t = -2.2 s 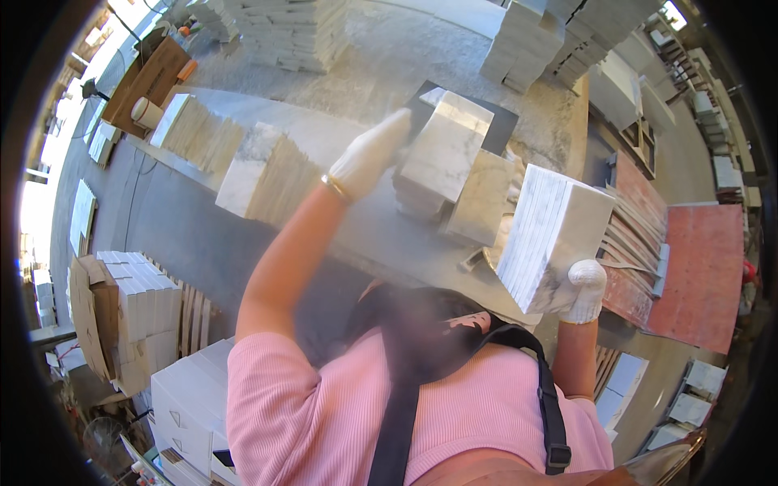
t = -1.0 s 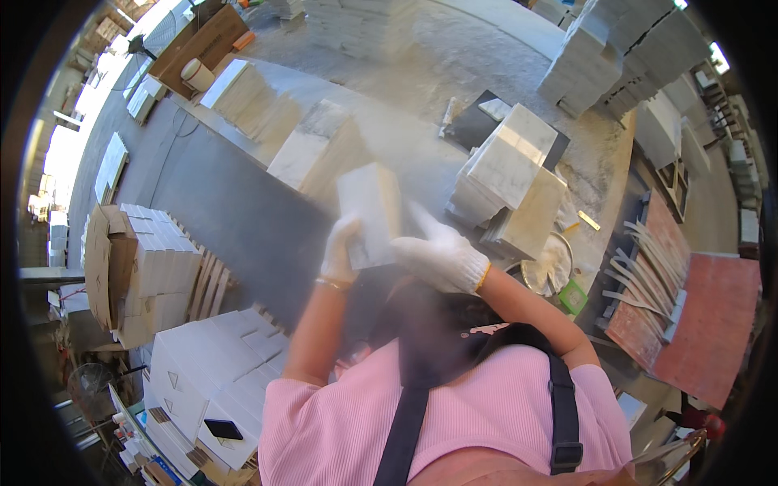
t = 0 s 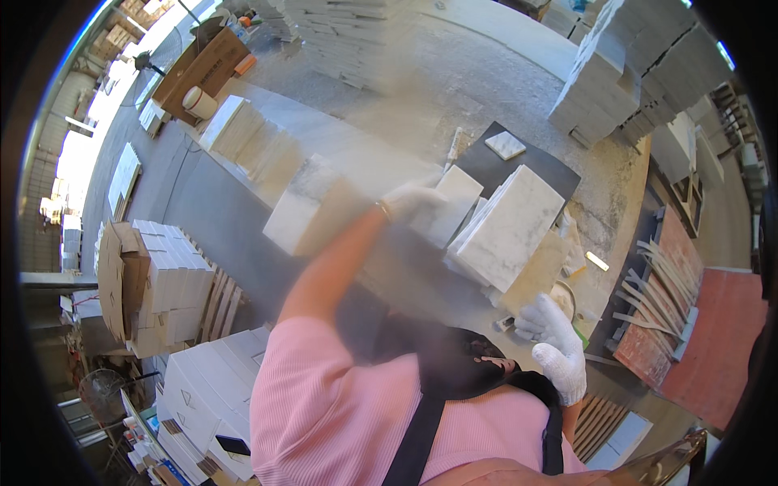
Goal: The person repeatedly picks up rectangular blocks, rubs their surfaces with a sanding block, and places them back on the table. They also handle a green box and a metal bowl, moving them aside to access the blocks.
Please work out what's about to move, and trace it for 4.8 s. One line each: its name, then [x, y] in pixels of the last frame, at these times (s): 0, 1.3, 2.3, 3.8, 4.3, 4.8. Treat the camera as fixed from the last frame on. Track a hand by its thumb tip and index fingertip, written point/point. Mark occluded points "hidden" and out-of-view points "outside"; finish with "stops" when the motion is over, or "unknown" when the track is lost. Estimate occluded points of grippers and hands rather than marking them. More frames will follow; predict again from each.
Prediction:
left hand: [442, 200]/[445, 184] [365, 197]/[367, 184] [654, 404]/[643, 391] [684, 353]/[681, 344] [688, 363]/[686, 353] [700, 349]/[702, 339]
right hand: [536, 350]/[539, 296] [616, 404]/[620, 366] [691, 402]/[687, 369] [681, 414]/[674, 412] [669, 410]/[667, 410] [673, 401]/[673, 400]

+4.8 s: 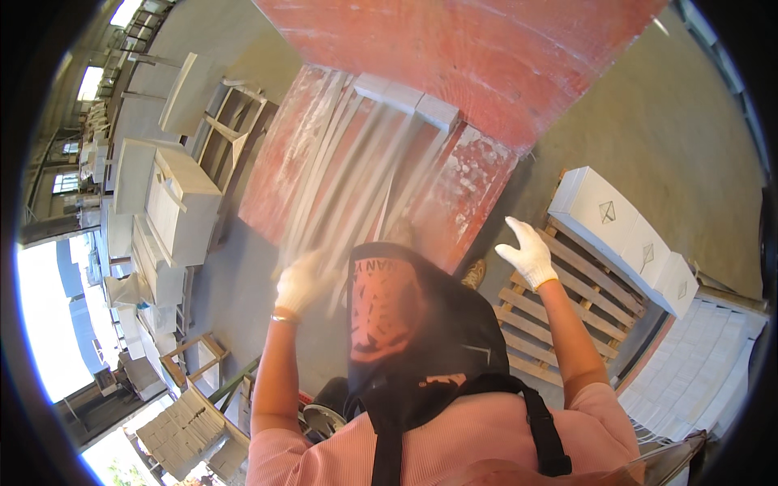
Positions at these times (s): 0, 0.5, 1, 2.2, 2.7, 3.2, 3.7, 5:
stack of white marble tiles: [402, 97] [402, 97] [407, 102] [402, 122] [322, 284] [351, 379] [331, 458] outside
stack of white marble tiles: [439, 113] [439, 113] [433, 112] [449, 142] [525, 277] [539, 285] [427, 336] [336, 447]
left hand: [338, 273]/[326, 249] [382, 142]/[386, 120] [400, 110]/[410, 96] [393, 137]/[392, 117] [321, 300]/[315, 276] [348, 392]/[345, 373] [333, 458]/[322, 440] outside
right hand: [500, 248]/[510, 218] [451, 150]/[456, 127] [437, 129]/[442, 108] [455, 159]/[464, 139] [525, 284]/[526, 266] [530, 276]/[516, 256] [383, 324]/[384, 308] [329, 452]/[331, 435]

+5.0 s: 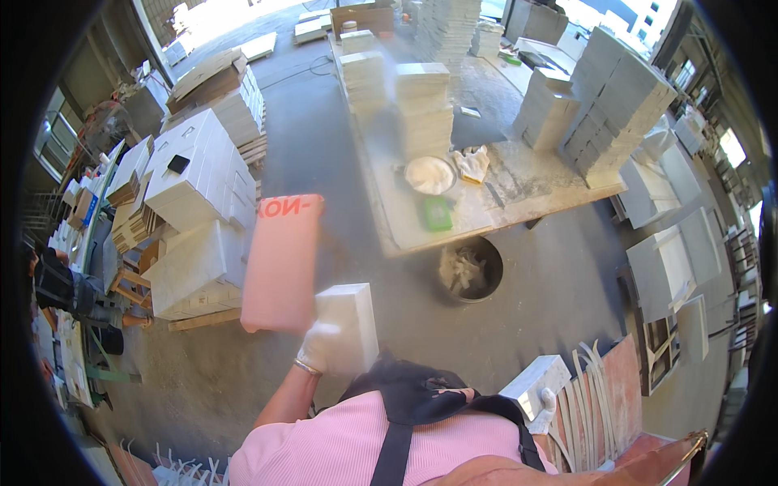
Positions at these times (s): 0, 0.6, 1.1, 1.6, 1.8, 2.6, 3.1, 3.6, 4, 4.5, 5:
stack of white marble tiles: [348, 327] [313, 254] [335, 118] [405, 79] [420, 93] [418, 96] [409, 74] [409, 74] [409, 74] [409, 74] hidden
stack of white marble tiles: [535, 386] [526, 238] [467, 178] [464, 169] [463, 165] [458, 151] [435, 86] [425, 83] [429, 93] [427, 86] [427, 86]
left hand: [330, 326]/[342, 316] [293, 253]/[305, 248] [330, 118]/[343, 121] [406, 84]/[407, 86] [422, 91]/[427, 97] [421, 93]/[421, 102] [387, 70]/[395, 73] [401, 95]/[410, 79] [400, 98]/[409, 80] [365, 78]/[372, 65] [417, 203]/[433, 205]
right hand: [548, 391]/[538, 378] [545, 260]/[535, 245] [487, 212]/[499, 207] unknown

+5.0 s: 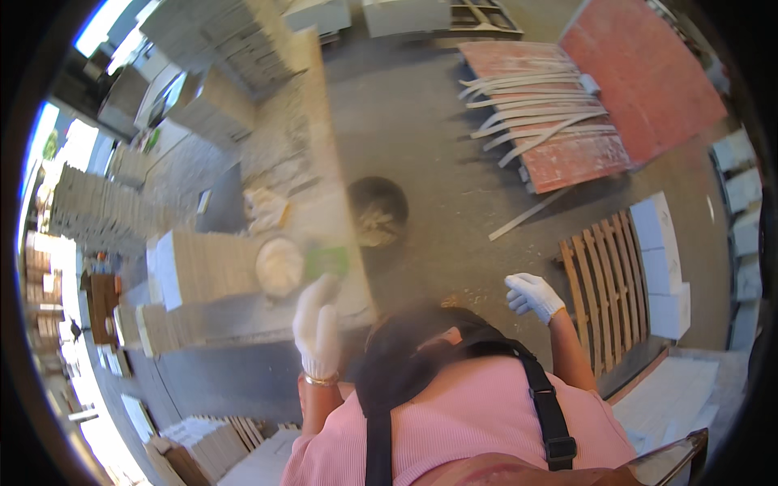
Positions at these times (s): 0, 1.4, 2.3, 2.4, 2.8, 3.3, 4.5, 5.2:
stack of white marble tiles: [588, 84] [588, 84] [588, 84] [588, 84] [589, 83] [585, 88] [613, 121] [661, 157]
left hand: [328, 309]/[324, 280] [610, 122]/[608, 111] [643, 114]/[639, 115] [637, 114]/[631, 116] [615, 98]/[610, 101] [611, 76]/[607, 77] [613, 104]/[600, 104] [666, 150]/[662, 156]
right hand: [509, 278]/[507, 284] [614, 232]/[613, 242] [638, 124]/[640, 129] [631, 115]/[634, 120] [590, 90]/[597, 90] [582, 94]/[592, 92] [614, 121]/[609, 126] [657, 161]/[654, 164]

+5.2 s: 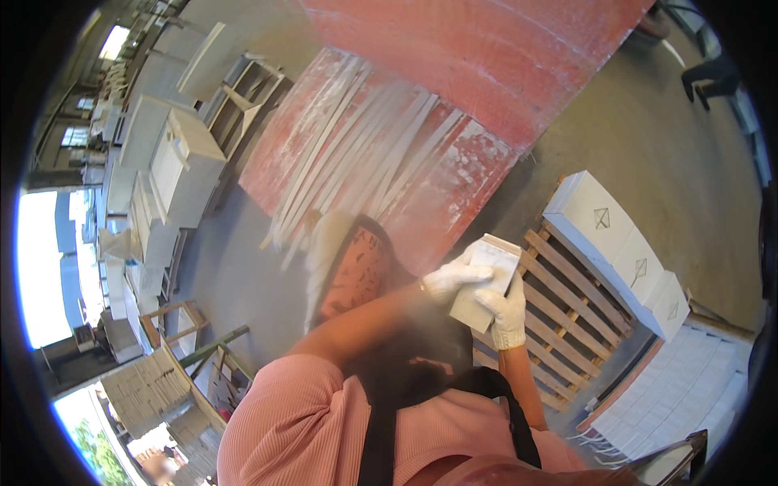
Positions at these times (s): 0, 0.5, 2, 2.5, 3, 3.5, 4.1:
stack of white marble tiles: [485, 283] [416, 319] [348, 359] [361, 385] [308, 399] [300, 441] [343, 457]
long white foam strip: hidden hidden [398, 337] [453, 325] [357, 336] [323, 244] [305, 251]
left hand: [489, 272]/[502, 248] [407, 307]/[437, 296] [351, 349]/[363, 346] [358, 369]/[368, 370] [292, 388]/[314, 375] [286, 442]/[289, 420] [340, 470]/[337, 446]
right hand: [479, 293]/[495, 263] [452, 330]/[455, 305] [425, 305]/[430, 299] [448, 339]/[449, 337] [384, 332]/[383, 326] [347, 226]/[332, 222] [402, 337]/[395, 320]

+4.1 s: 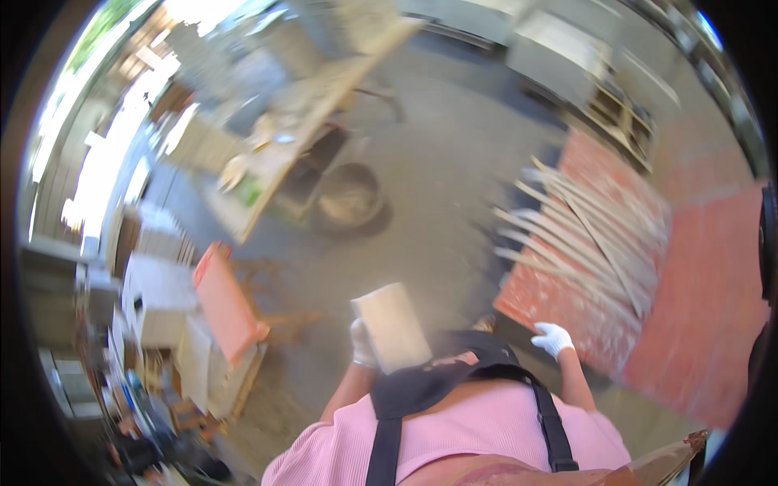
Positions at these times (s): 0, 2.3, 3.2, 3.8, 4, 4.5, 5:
stack of white marble tiles: [393, 326] [221, 237] [223, 243] [227, 240] [228, 234] [226, 212] [243, 208]
metal bowl with white cloth: [233, 171] [233, 171] [233, 171] [233, 171] [236, 172] [256, 156] [259, 156]
left hand: [356, 320]/[385, 303] [211, 228]/[222, 226] [210, 238]/[221, 235] [217, 231]/[229, 228] [220, 225]/[231, 222] [226, 203]/[239, 193] [243, 199]/[254, 189]
right hand: [530, 342]/[534, 328] [287, 205]/[299, 194] [299, 172]/[310, 164] [277, 173]/[285, 167] [273, 169]/[280, 165] [291, 165]/[294, 165] [278, 185]/[291, 174]

